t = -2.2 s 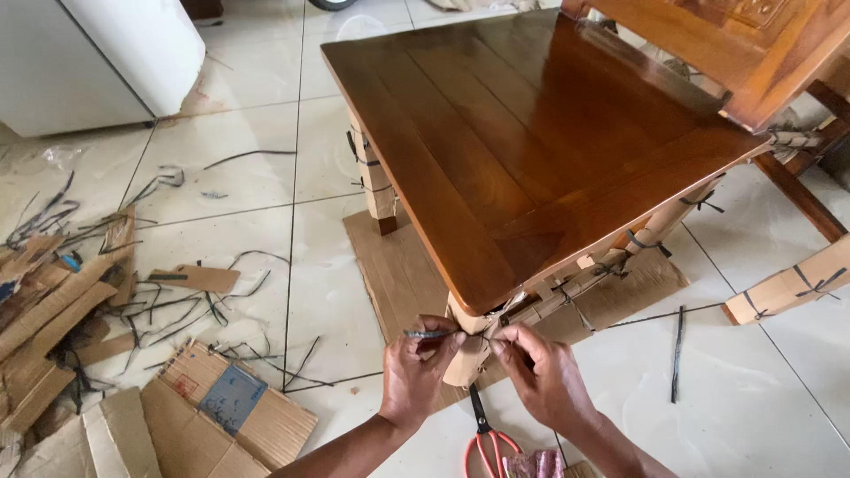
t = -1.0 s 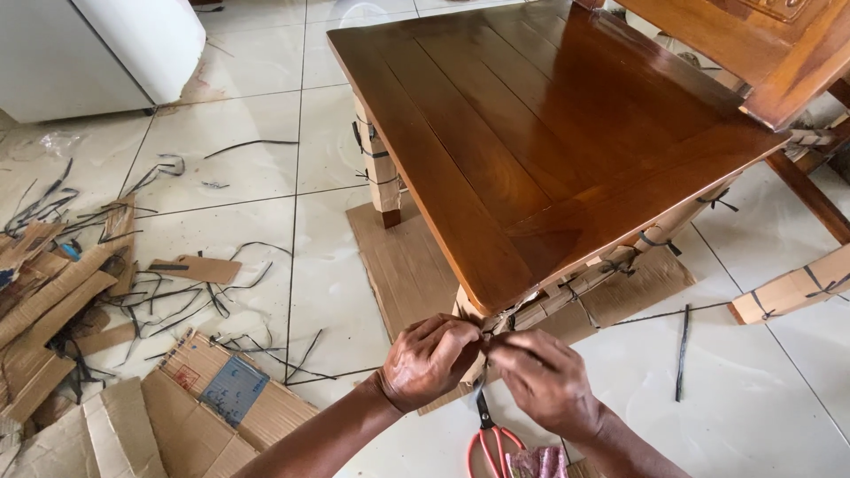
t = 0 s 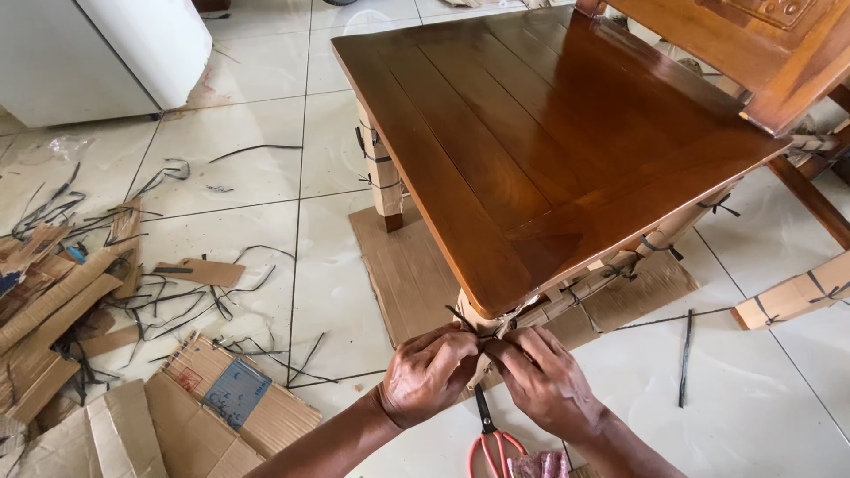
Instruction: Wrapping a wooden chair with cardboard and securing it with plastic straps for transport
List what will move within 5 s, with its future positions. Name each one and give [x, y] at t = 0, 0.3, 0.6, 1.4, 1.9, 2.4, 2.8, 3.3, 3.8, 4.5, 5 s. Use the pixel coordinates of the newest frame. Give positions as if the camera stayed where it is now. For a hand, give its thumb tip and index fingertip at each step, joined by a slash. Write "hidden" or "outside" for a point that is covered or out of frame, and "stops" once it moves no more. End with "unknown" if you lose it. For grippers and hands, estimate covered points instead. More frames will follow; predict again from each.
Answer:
left hand: [476, 356]/[471, 348] [465, 352]/[460, 343] [475, 364]/[478, 354] [468, 346]/[465, 349] [457, 331]/[457, 333] [465, 336]/[460, 333] [463, 332]/[458, 329] [463, 329]/[460, 324] [496, 357]/[466, 296] [492, 359]/[459, 315] [489, 359]/[461, 326]
right hand: [497, 360]/[486, 343] [489, 364]/[488, 359] [487, 360]/[487, 356] [505, 347]/[512, 342] [530, 342]/[534, 343] [523, 368]/[511, 339] [533, 366]/[522, 350] [527, 386]/[516, 372] [573, 332]/[541, 321] [493, 372]/[502, 347] [487, 380]/[496, 346]

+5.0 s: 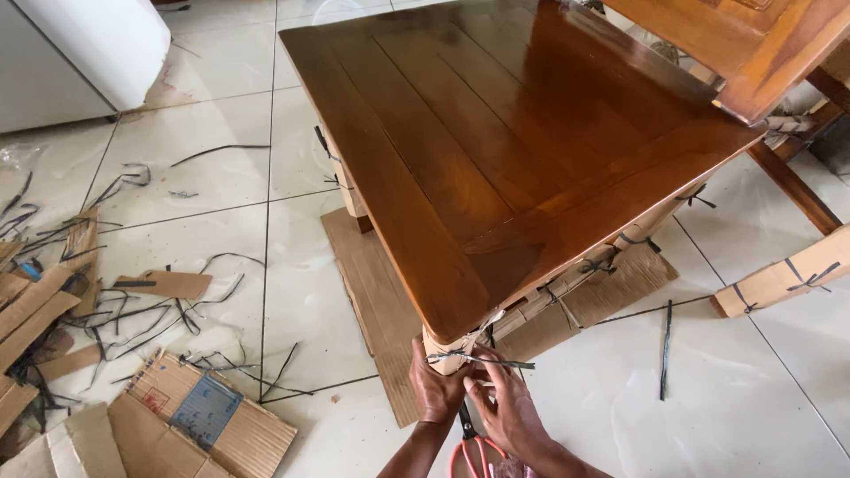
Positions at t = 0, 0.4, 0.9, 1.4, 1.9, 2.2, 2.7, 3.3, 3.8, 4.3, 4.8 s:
black plastic strap: [267, 384] [267, 384] [267, 384] [267, 384] [267, 384] [294, 396] [265, 432] outside outside outside hidden
left hand: [468, 365]/[438, 332] [472, 361]/[431, 325] outside/[331, 441] outside outside outside outside outside/[322, 472] outside outside outside
right hand: [466, 388]/[475, 351] [480, 395]/[488, 363] [461, 457]/[464, 450] outside/[430, 473] [359, 451]/[360, 444] [331, 421]/[323, 397] [307, 436]/[295, 420] outside/[409, 474] [354, 465]/[361, 463] [237, 472]/[223, 454] outside

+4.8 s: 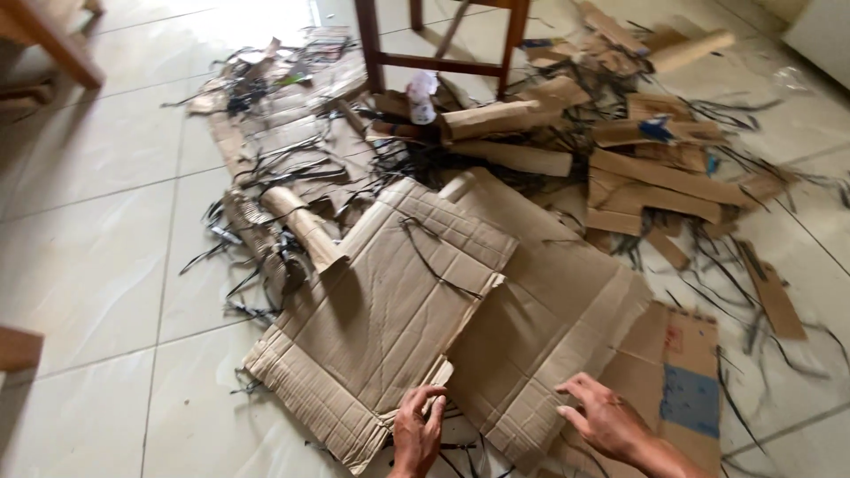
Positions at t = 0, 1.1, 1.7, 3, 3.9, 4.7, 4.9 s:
black plastic strap: [433, 270] [421, 315] [611, 430] outside outside outside outside
left hand: [443, 401]/[444, 393] [452, 358]/[466, 357] [573, 356]/[590, 363] outside outside outside outside
right hand: [565, 412]/[558, 393] [488, 399]/[478, 386] outside outside outside outside outside

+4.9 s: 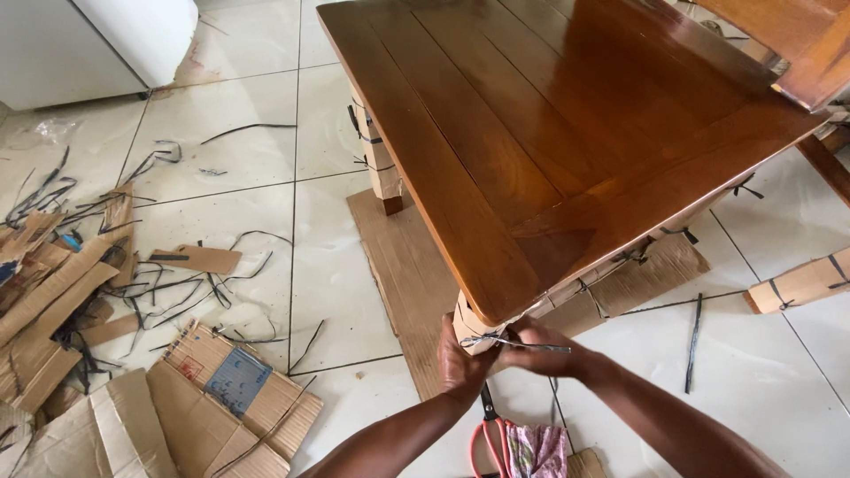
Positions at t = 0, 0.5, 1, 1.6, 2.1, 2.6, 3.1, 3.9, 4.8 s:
black plastic strap: [551, 388] [520, 390] [457, 322] [463, 354] [500, 362] [492, 370] [482, 356] [482, 360] [479, 363]
left hand: [502, 343]/[471, 316] [488, 360]/[469, 306] [449, 317]/[462, 303] [459, 355]/[460, 360] [501, 369]/[503, 369] [503, 375]/[500, 384] [496, 380]/[501, 376] [471, 372]/[477, 379] [473, 365]/[475, 373]
right hand: [500, 357]/[479, 333] [474, 368]/[468, 335] [455, 360]/[463, 340] [472, 363]/[471, 323] [516, 368]/[507, 361] [501, 416]/[501, 419] [489, 364]/[491, 361] [508, 379]/[496, 374] [488, 385]/[489, 379]

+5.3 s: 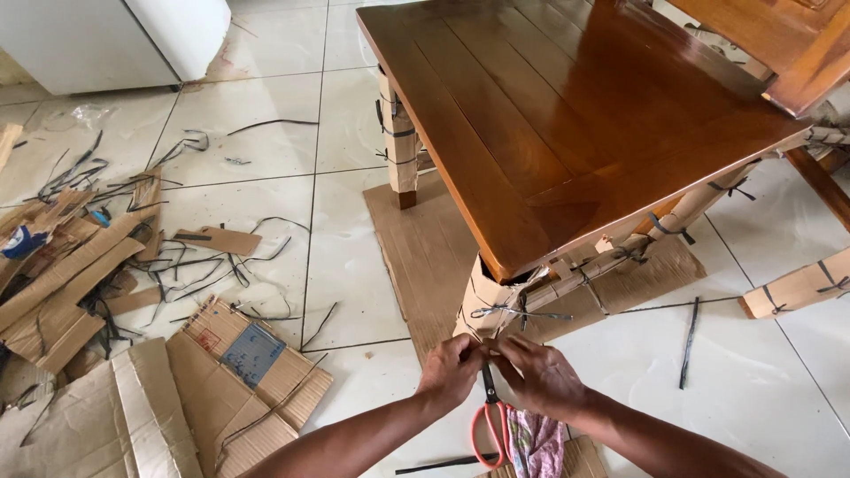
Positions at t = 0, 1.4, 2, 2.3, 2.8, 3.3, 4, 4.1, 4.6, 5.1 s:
black plastic strap: [482, 339] [481, 342] [482, 333] [493, 340] [494, 337] [500, 335] [495, 337] [497, 337] [502, 335] [491, 335]
left hand: [484, 353]/[482, 364] [482, 358]/[480, 365] [457, 334]/[450, 342] [480, 364]/[482, 359] [488, 364]/[488, 361] [512, 363]/[505, 362] [500, 381]/[491, 372] [495, 372]/[486, 368] [490, 355]/[486, 355] [461, 327]/[472, 339]
right hand: [493, 359]/[491, 352] [496, 349]/[499, 363] [512, 333]/[521, 341] [517, 350]/[524, 358] [521, 322]/[513, 346] [510, 324]/[509, 342] [510, 331]/[510, 338] [513, 332]/[516, 338] [526, 327]/[521, 325] [518, 329]/[518, 321]

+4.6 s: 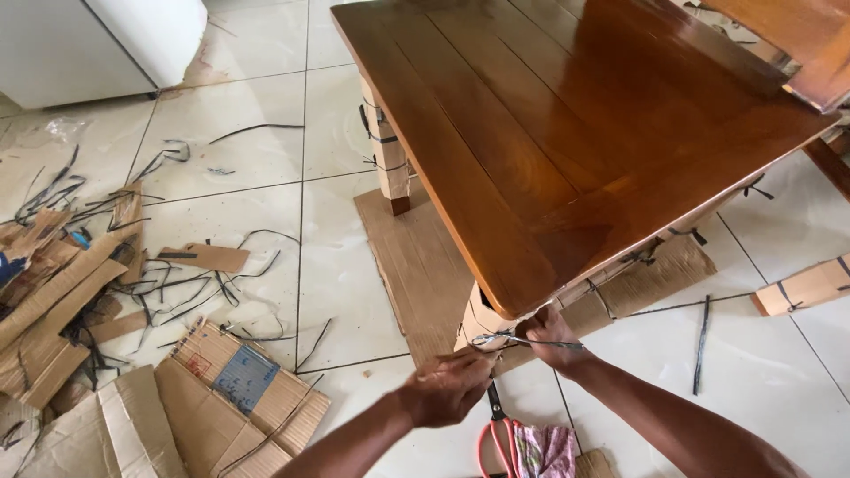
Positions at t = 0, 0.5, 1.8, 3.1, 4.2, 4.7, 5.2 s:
black plastic strap: [499, 349] [489, 350] [484, 360] stops
left hand: [487, 378]/[483, 378] [456, 345]/[468, 356] [470, 378]/[477, 377] [465, 365]/[478, 358] [480, 366]/[474, 361] [479, 369]/[476, 361] [469, 365]/[471, 365]
right hand: [525, 336]/[519, 333] [517, 341]/[517, 331] [486, 372]/[482, 382] [492, 368]/[489, 365] [501, 363]/[495, 360] [492, 369]/[490, 369] [495, 364]/[499, 373]

